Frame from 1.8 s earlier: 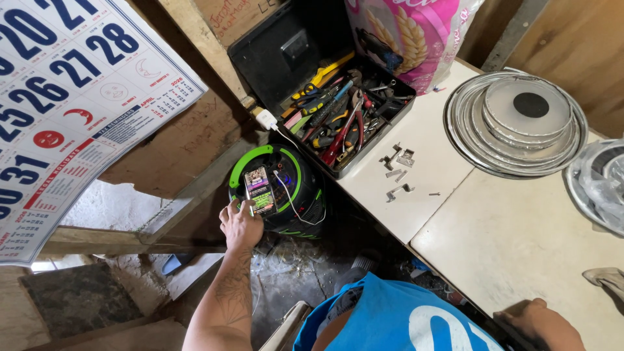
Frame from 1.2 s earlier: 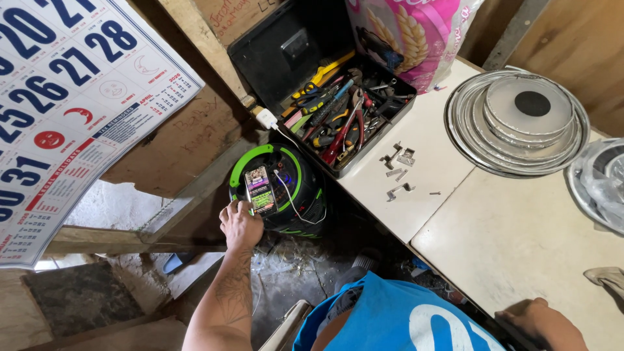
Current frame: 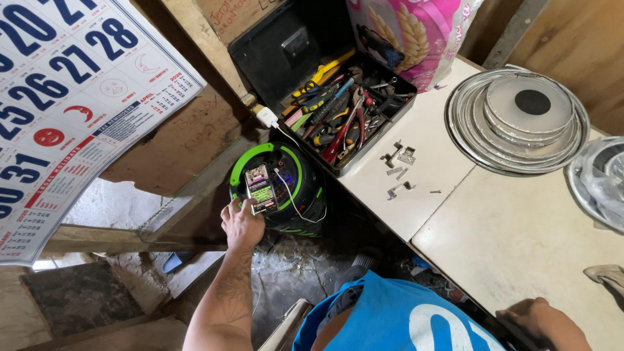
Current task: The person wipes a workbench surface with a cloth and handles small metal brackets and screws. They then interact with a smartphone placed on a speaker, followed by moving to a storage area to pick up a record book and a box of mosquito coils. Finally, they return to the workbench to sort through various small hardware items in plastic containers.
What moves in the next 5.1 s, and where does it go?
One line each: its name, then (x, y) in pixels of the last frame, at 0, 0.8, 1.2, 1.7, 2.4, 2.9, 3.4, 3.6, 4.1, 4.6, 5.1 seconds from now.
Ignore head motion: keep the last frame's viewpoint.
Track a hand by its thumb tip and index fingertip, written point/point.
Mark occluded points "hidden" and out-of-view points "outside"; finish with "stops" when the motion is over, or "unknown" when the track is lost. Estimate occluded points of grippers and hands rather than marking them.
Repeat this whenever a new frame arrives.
right hand: (497, 311)/(512, 321) (495, 309)/(538, 309) (495, 310)/(542, 308) (496, 309)/(536, 310) (497, 309)/(520, 312) (497, 309)/(517, 312) (497, 309)/(518, 314) (497, 308)/(512, 313) (496, 309)/(515, 315) (495, 309)/(530, 312) (497, 308)/(513, 313)

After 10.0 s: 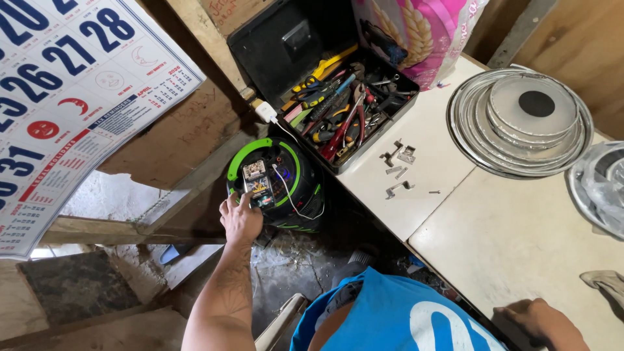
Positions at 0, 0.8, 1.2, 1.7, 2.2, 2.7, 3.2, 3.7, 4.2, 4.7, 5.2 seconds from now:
left hand: (254, 212)/(252, 192) (248, 212)/(240, 198) (249, 213)/(241, 199) (250, 215)/(248, 198) (255, 219)/(255, 201) (252, 217)/(248, 199) (254, 220)/(252, 201) (253, 215)/(251, 197) (255, 217)/(254, 199) (255, 215)/(256, 202) (255, 214)/(253, 197)
right hand: (497, 307)/(506, 315) (503, 304)/(506, 311) (501, 306)/(506, 313) (500, 309)/(505, 317) (496, 308)/(504, 314) (493, 311)/(506, 320) (492, 311)/(520, 317) (493, 312)/(517, 318) (492, 310)/(511, 317) (491, 308)/(520, 314) (493, 307)/(516, 312)

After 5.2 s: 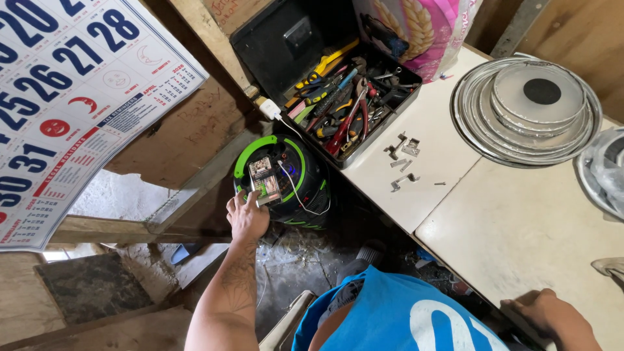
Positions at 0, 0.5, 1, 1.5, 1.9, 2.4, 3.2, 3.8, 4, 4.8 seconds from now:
left hand: (261, 209)/(259, 192) (262, 210)/(262, 197) (260, 209)/(257, 194) (254, 209)/(250, 197) (255, 211)/(249, 198) (255, 212)/(251, 200) (265, 211)/(260, 194) (316, 182)/(316, 167) (410, 252)/(414, 247) (413, 197)/(426, 179)
right hand: (503, 299)/(528, 304) (507, 299)/(533, 305) (505, 297)/(534, 302) (508, 297)/(523, 301) (505, 298)/(524, 305) (512, 300)/(522, 308) (510, 305)/(523, 314) (506, 308)/(515, 313) (502, 309)/(510, 314) (486, 312)/(505, 322)

